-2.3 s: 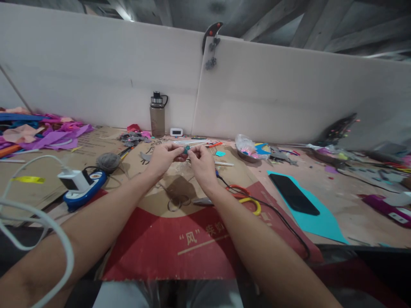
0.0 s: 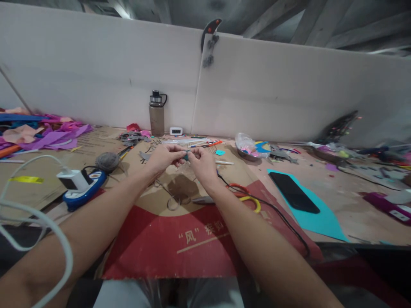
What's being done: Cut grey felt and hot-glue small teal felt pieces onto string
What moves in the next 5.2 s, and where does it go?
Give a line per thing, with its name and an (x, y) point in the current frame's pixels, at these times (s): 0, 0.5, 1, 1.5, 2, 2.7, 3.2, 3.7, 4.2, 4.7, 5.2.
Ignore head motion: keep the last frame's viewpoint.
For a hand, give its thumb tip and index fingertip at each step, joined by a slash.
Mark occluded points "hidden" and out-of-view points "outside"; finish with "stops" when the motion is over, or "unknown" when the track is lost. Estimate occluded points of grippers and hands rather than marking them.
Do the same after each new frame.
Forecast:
small teal felt piece: (186, 156) (182, 152) (159, 140) (137, 136) (141, 136) (147, 135) (155, 138) (157, 137) (162, 141) (165, 140) (166, 142)
grey yarn string: (175, 201) (174, 200) (148, 180) (143, 181) (126, 196) (147, 188) stops
blue hot glue gun: hidden hidden (195, 165) (195, 165) (195, 165) (195, 165) (199, 166) (204, 141) (186, 142) (184, 145) (184, 146)
left hand: (187, 153)/(186, 154) (184, 149)/(181, 152) (160, 138)/(158, 139) (137, 135)/(135, 135) unknown
right hand: (189, 152)/(188, 154) (189, 151)/(188, 155) (191, 151)/(192, 157) (216, 149)/(209, 151) (232, 191)/(211, 185) (169, 178)/(170, 184) (203, 169)/(207, 171) (202, 153)/(203, 150) (187, 150)/(187, 148) (185, 153)/(184, 146) (185, 154)/(184, 146)

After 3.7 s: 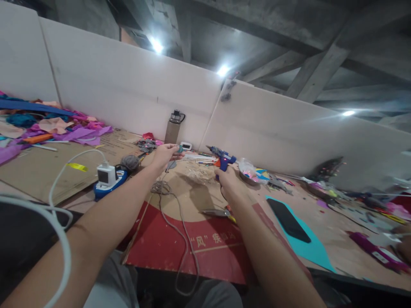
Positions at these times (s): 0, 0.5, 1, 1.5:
small teal felt piece: (180, 149) (184, 153) (187, 153) (188, 154)
blue hot glue gun: (223, 159) (213, 158) (210, 160) (209, 161)
left hand: (181, 147)/(179, 148) (185, 150)/(183, 152) (187, 150)/(183, 153) (189, 150)/(186, 153)
right hand: (216, 169)/(216, 166) (207, 164)/(205, 162) (204, 166)/(203, 160) (203, 167)/(202, 160)

